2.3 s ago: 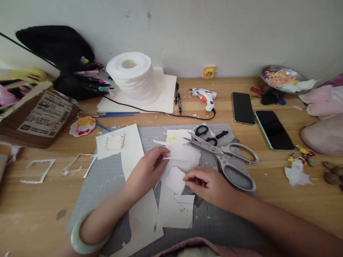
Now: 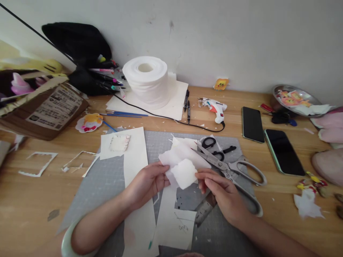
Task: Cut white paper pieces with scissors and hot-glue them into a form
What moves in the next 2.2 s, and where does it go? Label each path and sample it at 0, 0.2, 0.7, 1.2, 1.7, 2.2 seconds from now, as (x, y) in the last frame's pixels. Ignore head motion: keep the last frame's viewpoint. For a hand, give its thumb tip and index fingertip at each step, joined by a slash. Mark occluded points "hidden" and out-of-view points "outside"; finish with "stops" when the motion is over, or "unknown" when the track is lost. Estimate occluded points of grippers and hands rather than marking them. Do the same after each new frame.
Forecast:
small white square paper pad: (185, 173) (185, 171) (181, 172) (181, 173) (181, 173) (175, 183)
thin white tissue sheet: (180, 158) (179, 158) (181, 157) (181, 159) (182, 160) (181, 166)
left hand: (173, 167)/(179, 165) (172, 167)/(178, 164) (174, 169)/(180, 164) (177, 170)/(182, 165) (173, 166)/(179, 166) (178, 175)/(186, 172)
right hand: (204, 179)/(194, 177) (205, 179)/(196, 175) (201, 184)/(189, 178) (200, 182)/(189, 177) (201, 181)/(189, 177) (195, 194)/(182, 187)

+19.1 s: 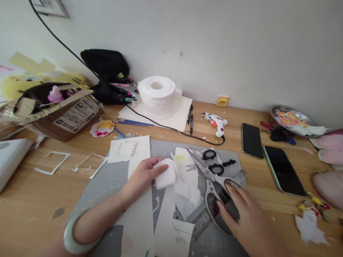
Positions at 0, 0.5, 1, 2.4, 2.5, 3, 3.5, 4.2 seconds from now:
small white square paper pad: (165, 173) (178, 199) (185, 184) (184, 192) (184, 194) (182, 184) (180, 183) (177, 182)
left hand: (172, 164)/(168, 169) (182, 189)/(178, 180) (180, 179)/(186, 181) (183, 186)/(183, 177) (184, 190)/(182, 177) (174, 173)/(182, 174) (177, 174)/(184, 172) (180, 181)/(184, 178)
right hand: (222, 203)/(223, 186) (183, 199)/(186, 193) (191, 183)/(190, 174) (192, 178)/(189, 185) (191, 179)/(188, 185) (189, 182)/(190, 187) (189, 179)/(193, 187) (189, 185)/(189, 180)

